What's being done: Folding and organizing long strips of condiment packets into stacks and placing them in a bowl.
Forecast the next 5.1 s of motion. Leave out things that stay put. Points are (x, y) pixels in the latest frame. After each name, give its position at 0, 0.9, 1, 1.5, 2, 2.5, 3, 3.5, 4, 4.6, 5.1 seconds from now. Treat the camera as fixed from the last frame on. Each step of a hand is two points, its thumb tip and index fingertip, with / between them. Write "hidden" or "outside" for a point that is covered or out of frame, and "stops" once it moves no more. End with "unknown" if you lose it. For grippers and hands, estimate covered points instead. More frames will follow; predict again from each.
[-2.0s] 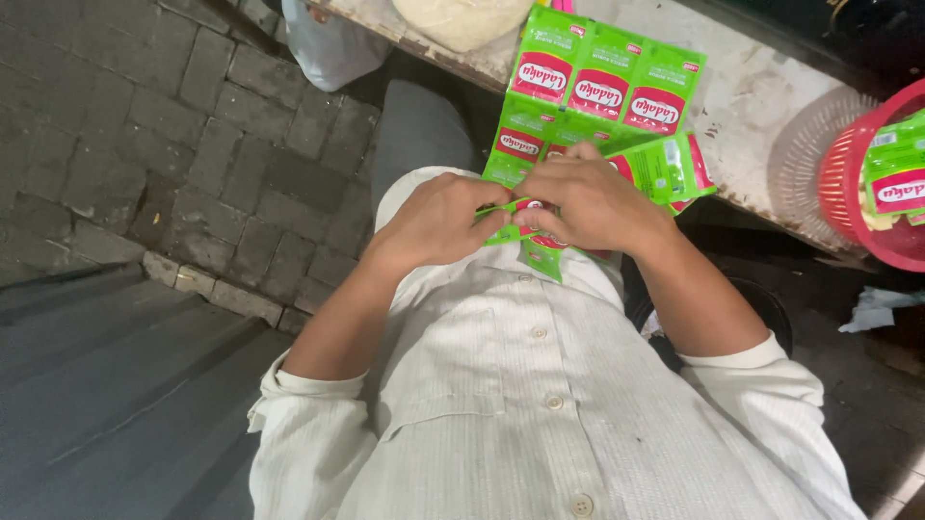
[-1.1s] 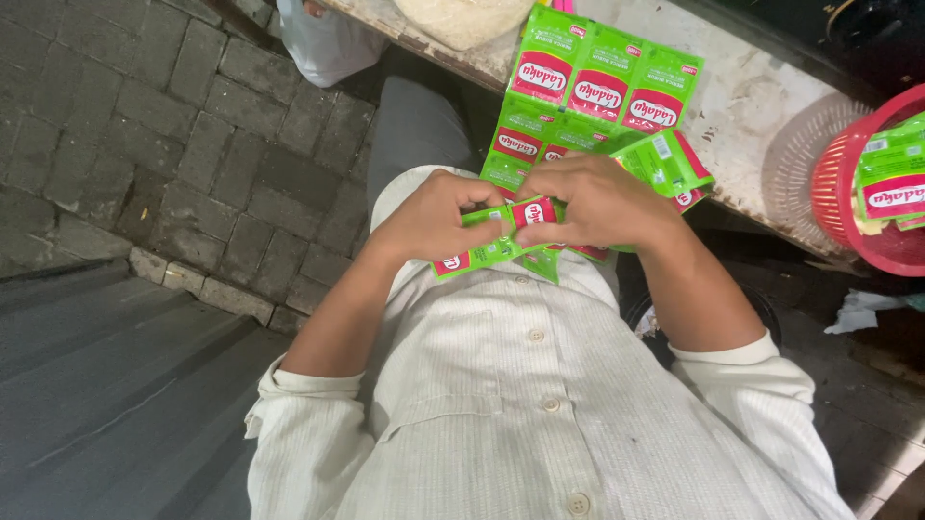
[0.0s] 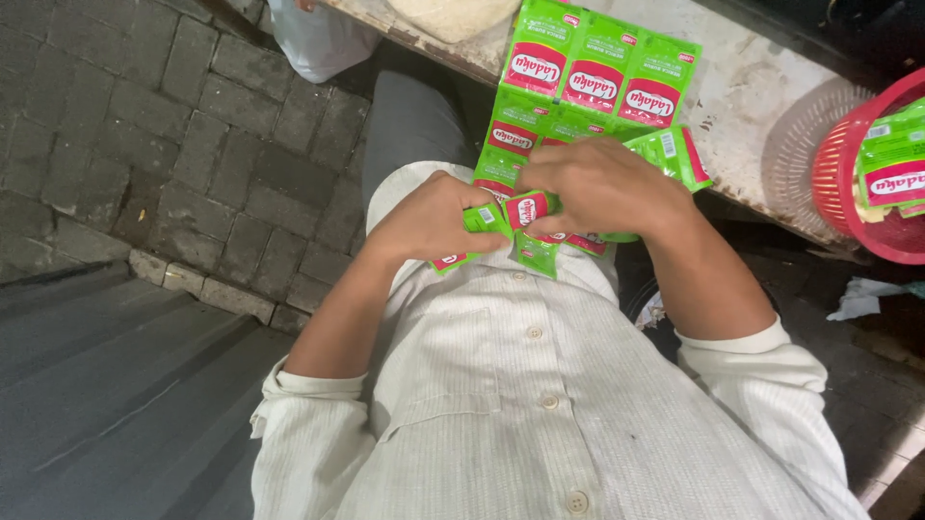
long single strip of green packets: (653, 162) (678, 151) (690, 139) (712, 10) (680, 119) (680, 119) (680, 119) (680, 119) (680, 119) (656, 134) (658, 142)
small bunch of green packets: (471, 235) (457, 205) (454, 207) (463, 221) (522, 214) (562, 187) outside (891, 163) (883, 173) stops
small stack of green packets: hidden hidden hidden hidden hidden hidden hidden hidden hidden (539, 253) (499, 230)
left hand: (503, 239)/(497, 226) (479, 222)/(487, 212) (482, 223)/(488, 212) (488, 223)/(494, 209) (542, 227)/(535, 185) (545, 183)/(539, 182) (511, 161)/(509, 159) (523, 172)/(522, 167) (526, 174)/(523, 177) (533, 236)/(521, 226) (509, 236)/(526, 207)
right hand: (532, 230)/(523, 196) (540, 202)/(552, 175) (549, 179)/(558, 154) (551, 48)/outside (563, 251)/(576, 183) (604, 202)/(604, 183) outside outside outside (560, 231)/(537, 194) (528, 228)/(500, 187)

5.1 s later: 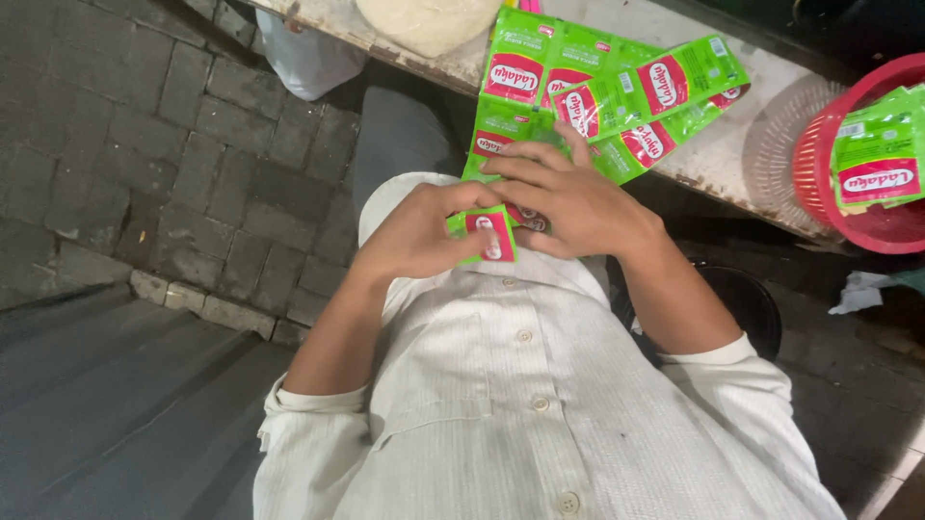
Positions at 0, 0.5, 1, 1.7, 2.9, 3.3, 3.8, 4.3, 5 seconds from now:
long single strip of green packets: (633, 142) (624, 152) (626, 152) (622, 156) (625, 158) (631, 156) (631, 156) (639, 159) (627, 166)
small stack of green packets: (483, 234) (452, 257) (443, 270) (441, 279) (431, 269) (409, 268) (485, 249) (424, 248) (430, 257)
left hand: (492, 239)/(508, 210) (463, 254)/(468, 241) (460, 254)/(460, 254) (467, 254)/(468, 253) (465, 268)/(466, 254) (442, 264)/(441, 251) (495, 240)/(503, 234) (452, 237)/(463, 196) (461, 259)/(453, 233)
right hand: (512, 231)/(483, 192) (485, 246)/(499, 235) (476, 265)/(476, 244) (476, 255)/(471, 249) (484, 262)/(482, 242) (487, 253)/(479, 235) (495, 218)/(471, 170) (508, 226)/(505, 197) (466, 231)/(467, 215)

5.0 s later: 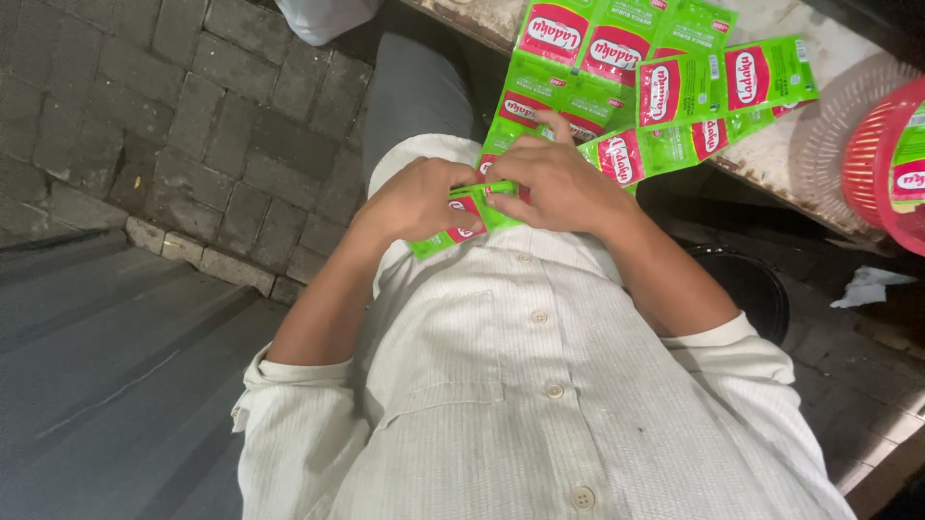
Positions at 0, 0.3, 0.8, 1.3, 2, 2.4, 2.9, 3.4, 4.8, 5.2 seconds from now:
long single strip of green packets: (672, 144) (671, 147) (668, 148) (659, 146) (656, 148) (655, 147) (659, 149) (662, 149) (660, 153) (657, 159)
left hand: (480, 233)/(472, 204) (479, 229)/(483, 208) (473, 214)/(478, 214) (478, 216)/(481, 216) (477, 215)/(481, 214) (475, 214)/(479, 213) (478, 217)/(480, 213) (489, 243)/(486, 229) (476, 225)/(480, 208) (488, 215)/(496, 208)
right hand: (488, 204)/(490, 186) (489, 208)/(488, 192) (486, 211)/(482, 202) (482, 209)/(481, 204) (481, 208)/(482, 202) (481, 209)/(483, 201) (484, 211)/(483, 200) (501, 227)/(491, 204) (485, 209)/(480, 186) (518, 202)/(488, 150)

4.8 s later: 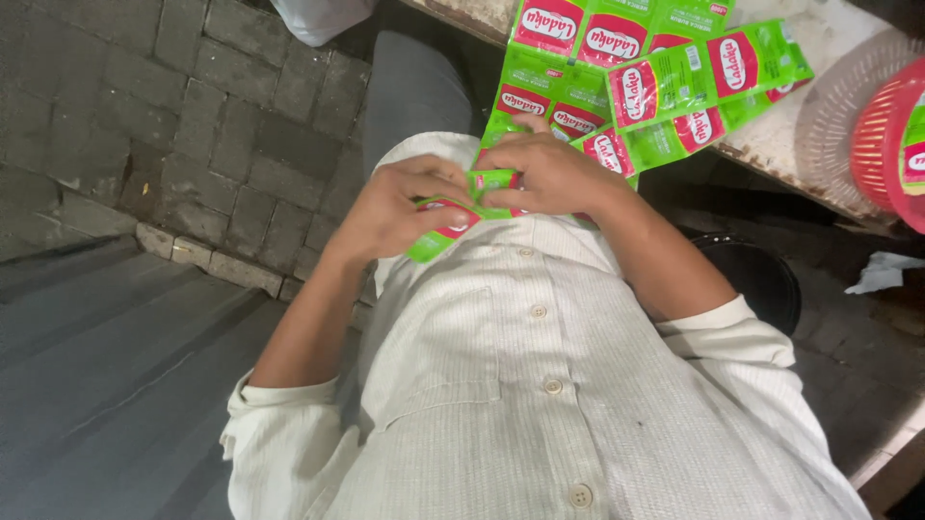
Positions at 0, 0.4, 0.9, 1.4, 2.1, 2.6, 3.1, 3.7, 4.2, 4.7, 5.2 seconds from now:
long single strip of green packets: (658, 142) (654, 148) (659, 163) (654, 166) (647, 162) (641, 169) stops
small stack of green packets: (439, 230) (462, 225) (429, 215) (461, 211) (462, 228) (466, 231) (462, 230) (456, 228) (451, 227) (447, 219) (446, 205)
left hand: (472, 221)/(475, 204) (485, 210)/(492, 203) (461, 206)/(460, 194) (484, 207)/(486, 151) (496, 214)/(493, 197) (493, 212)/(491, 205) (488, 213)/(485, 203) (483, 212)/(479, 199) (476, 214)/(471, 200) (471, 211)/(467, 189) (470, 183)/(471, 168)
right hand: (482, 204)/(476, 181) (514, 196)/(483, 145) (506, 188)/(514, 156) (500, 184)/(499, 161) (489, 194)/(491, 176) (485, 188)/(481, 183) (485, 183)/(485, 180) (486, 180)/(484, 175) (488, 172)/(488, 172) (493, 176)/(481, 153) (500, 184)/(478, 131)

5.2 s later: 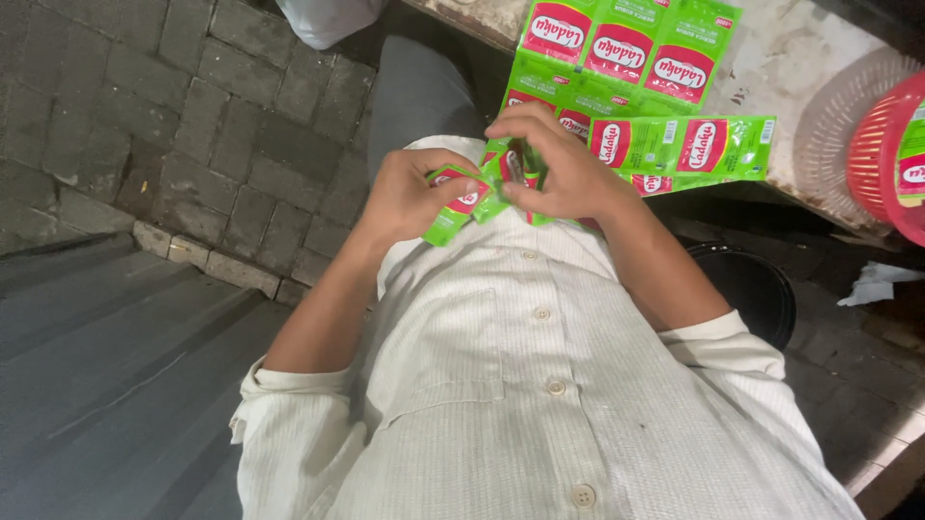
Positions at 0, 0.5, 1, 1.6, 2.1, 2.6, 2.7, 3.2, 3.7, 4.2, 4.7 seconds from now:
small stack of green packets: (452, 207) (410, 201) (460, 185) (473, 186) (470, 197) (464, 205) (464, 206) (462, 208) (456, 205) (445, 203) (415, 198)
left hand: (477, 185)/(478, 171) (431, 189)/(435, 176) (478, 186)/(482, 183) (481, 195)/(476, 163) (477, 191)/(472, 196) (474, 187)/(484, 186) (474, 185)/(484, 186) (475, 189)/(483, 186) (470, 187)/(477, 182) (461, 181)/(466, 177) (429, 175)/(433, 172)
right hand: (507, 186)/(487, 134) (541, 172)/(511, 152) (534, 169)/(493, 157) (503, 173)/(484, 162) (493, 185)/(486, 178) (490, 184)/(483, 179) (489, 183)/(484, 179) (491, 182)/(487, 178) (492, 180)/(493, 175) (496, 193)/(493, 168) (504, 181)/(502, 151)

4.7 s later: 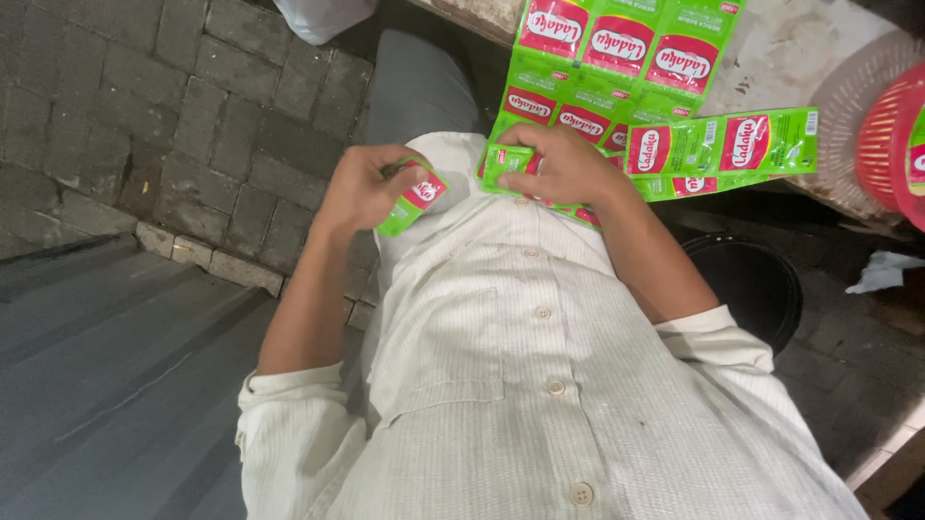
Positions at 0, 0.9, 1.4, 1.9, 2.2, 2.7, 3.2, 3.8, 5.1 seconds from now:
long single strip of green packets: (650, 172) (650, 171) (647, 176) (609, 178) (608, 177) (607, 179) (605, 181) (606, 181) (598, 178)
small stack of green packets: (412, 198) (452, 203) (463, 201) (457, 206) (456, 206) (456, 206) (454, 209) (455, 209) (434, 217)
left hand: (425, 174)/(429, 171) (469, 185)/(467, 189) (491, 184)/(496, 184) (488, 191)/(493, 166) (486, 186)/(496, 166) (489, 181)/(494, 176) (487, 184)/(491, 179) (491, 184)/(490, 174) (467, 205)/(466, 186)
right hand: (502, 179)/(499, 148) (521, 186)/(531, 167) (515, 173)/(505, 162) (506, 178)/(505, 166) (503, 179)/(508, 169) (504, 172)/(501, 173) (502, 177)/(501, 176) (505, 171)/(510, 169) (532, 167)/(497, 140)

